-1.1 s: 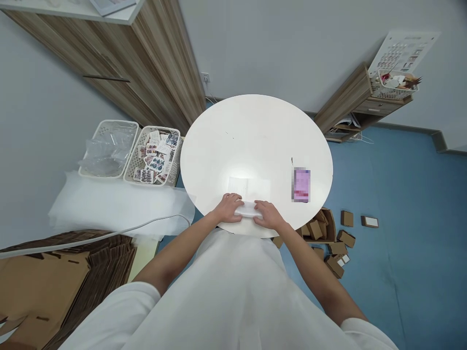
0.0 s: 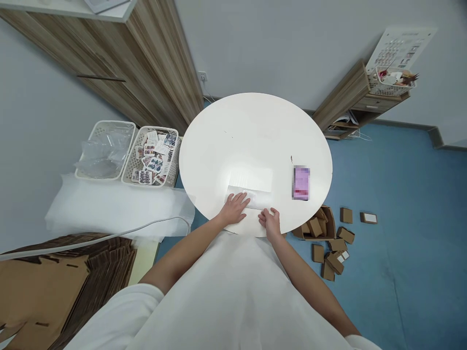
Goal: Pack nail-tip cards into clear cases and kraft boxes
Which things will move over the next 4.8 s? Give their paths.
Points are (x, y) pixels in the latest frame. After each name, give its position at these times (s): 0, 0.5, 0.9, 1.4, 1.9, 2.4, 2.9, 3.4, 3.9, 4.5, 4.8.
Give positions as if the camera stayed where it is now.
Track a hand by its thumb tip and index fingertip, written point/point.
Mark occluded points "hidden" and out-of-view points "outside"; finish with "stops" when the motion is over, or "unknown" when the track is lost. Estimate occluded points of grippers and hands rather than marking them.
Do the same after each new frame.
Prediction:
left hand: (245, 214)/(251, 201) (245, 215)/(251, 200) (246, 215)/(252, 200) (250, 220)/(253, 202) (247, 218)/(254, 206) (235, 216)/(235, 198) (238, 196)/(225, 191) (240, 198)/(238, 198) (254, 210)/(253, 204) (252, 215)/(253, 200) (252, 215)/(253, 197)
right hand: (266, 209)/(270, 206) (263, 197)/(265, 196) (263, 196)/(267, 194) (256, 195)/(259, 196) (254, 197)/(252, 193) (253, 205)/(253, 194) (254, 206)/(253, 193) (252, 205)/(252, 193) (254, 206)/(252, 193) (254, 194)/(254, 194) (257, 199)/(255, 190)

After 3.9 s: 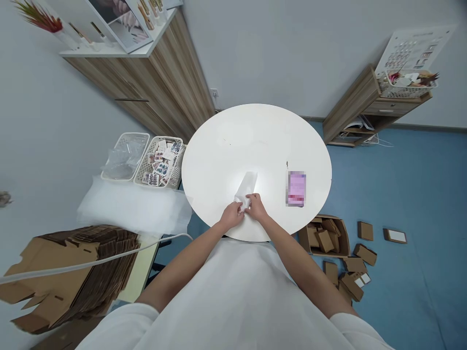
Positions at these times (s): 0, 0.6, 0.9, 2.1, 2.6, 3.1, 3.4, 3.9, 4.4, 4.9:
white foam-wrapped packet: (245, 193) (245, 191) (244, 193) (242, 202) (245, 197) (245, 197) (245, 198) (245, 196) (225, 187) (199, 171)
left hand: (245, 213)/(245, 207) (242, 218)/(244, 204) (241, 218)/(244, 200) (236, 212)/(238, 204) (238, 199)/(240, 196) (237, 198)/(241, 199) (238, 205)/(238, 189) (239, 208)/(239, 191) (220, 198)/(217, 184) (193, 179)/(193, 172)
right hand: (246, 210)/(246, 197) (247, 198)/(247, 198) (250, 203)/(248, 194) (242, 213)/(241, 211) (249, 202)/(250, 199) (250, 201)/(253, 198) (251, 209)/(259, 194) (253, 207)/(252, 191) (234, 195)/(231, 179) (206, 178)/(206, 165)

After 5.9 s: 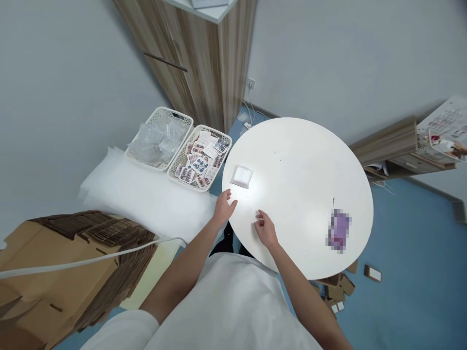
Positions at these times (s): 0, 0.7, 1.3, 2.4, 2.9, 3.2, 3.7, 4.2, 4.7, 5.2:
kraft cardboard mailer box: (47, 277) (47, 277) (47, 277) (44, 276) (26, 289) (12, 292) (11, 293) outside (9, 298) (39, 279)
left hand: (235, 201)/(230, 190) (164, 284)/(149, 274) (84, 314)/(80, 303) (83, 302)/(100, 295) (67, 310)/(81, 301) (58, 318)/(72, 306) (63, 318)/(74, 308) (58, 327)/outside (43, 338)/outside (47, 327)/(12, 326)
right hand: (257, 223)/(258, 211) (205, 257)/(202, 248) (126, 277)/(117, 269) (107, 247)/(106, 240) (86, 274)/(103, 263) (74, 290)/(89, 270) (67, 270)/(68, 252) (39, 283)/(37, 259) (16, 297)/(16, 281) (100, 270)/(95, 243)

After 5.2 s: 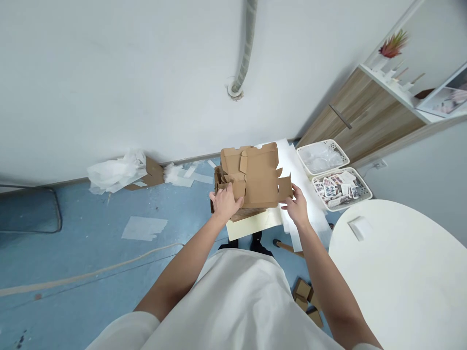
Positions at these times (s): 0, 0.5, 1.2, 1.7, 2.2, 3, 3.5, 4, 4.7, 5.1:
kraft cardboard mailer box: (260, 177) (275, 182) (452, 313) (438, 345) (419, 325) (420, 320) (411, 319) stops
left hand: (241, 198)/(232, 184) (243, 194)/(240, 190) (373, 266)/(371, 255) (382, 298)/(381, 288) (360, 280)/(361, 271) (361, 290)/(342, 272) (363, 298)/(350, 284) (368, 308)/(358, 295) (369, 308)/(359, 296) (365, 302)/(353, 292)
right hand: (288, 199)/(290, 184) (302, 205)/(301, 190) outside/(461, 345) outside outside outside/(427, 345) (420, 336)/(413, 323) (424, 343)/(415, 328) (389, 335)/(407, 327) (377, 337)/(405, 323)

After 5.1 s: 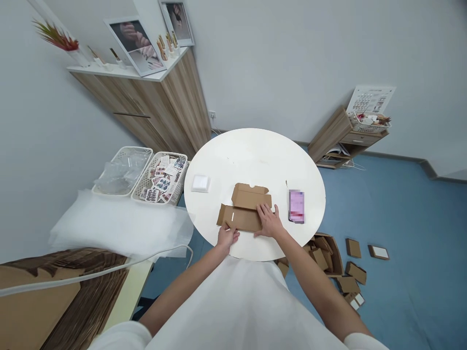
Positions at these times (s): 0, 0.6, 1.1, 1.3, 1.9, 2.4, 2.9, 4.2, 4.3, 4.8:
left hand: (236, 226)/(231, 227) (228, 235)/(228, 227) (228, 237)/(229, 230) (233, 236)/(235, 230) (232, 236)/(234, 230) (236, 229)/(233, 229) (235, 230)/(234, 229) (233, 229)/(228, 216) (235, 231)/(229, 216) (230, 221)/(230, 219)
right hand: (253, 236)/(257, 207) (253, 233)/(257, 207) (253, 240)/(252, 208) (254, 235)/(251, 205) (262, 205)/(263, 197) (258, 223)/(260, 206) (254, 236)/(258, 209) (253, 239)/(257, 209) (252, 239)/(257, 209) (256, 242)/(257, 208)

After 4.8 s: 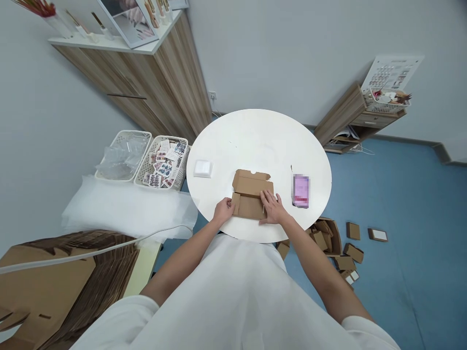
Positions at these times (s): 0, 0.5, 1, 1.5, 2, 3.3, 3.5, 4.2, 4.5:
left hand: (233, 205)/(233, 204) (231, 206)/(233, 203) (241, 217)/(237, 191) (244, 218)/(244, 191) (246, 218)/(245, 191) unknown
right hand: (259, 225)/(261, 193) (259, 223)/(262, 193) (259, 221)/(261, 191) (265, 214)/(277, 190) (272, 214)/(274, 199) (268, 208)/(269, 209) (267, 207)/(268, 208) (265, 207)/(270, 199) (268, 218)/(270, 204)

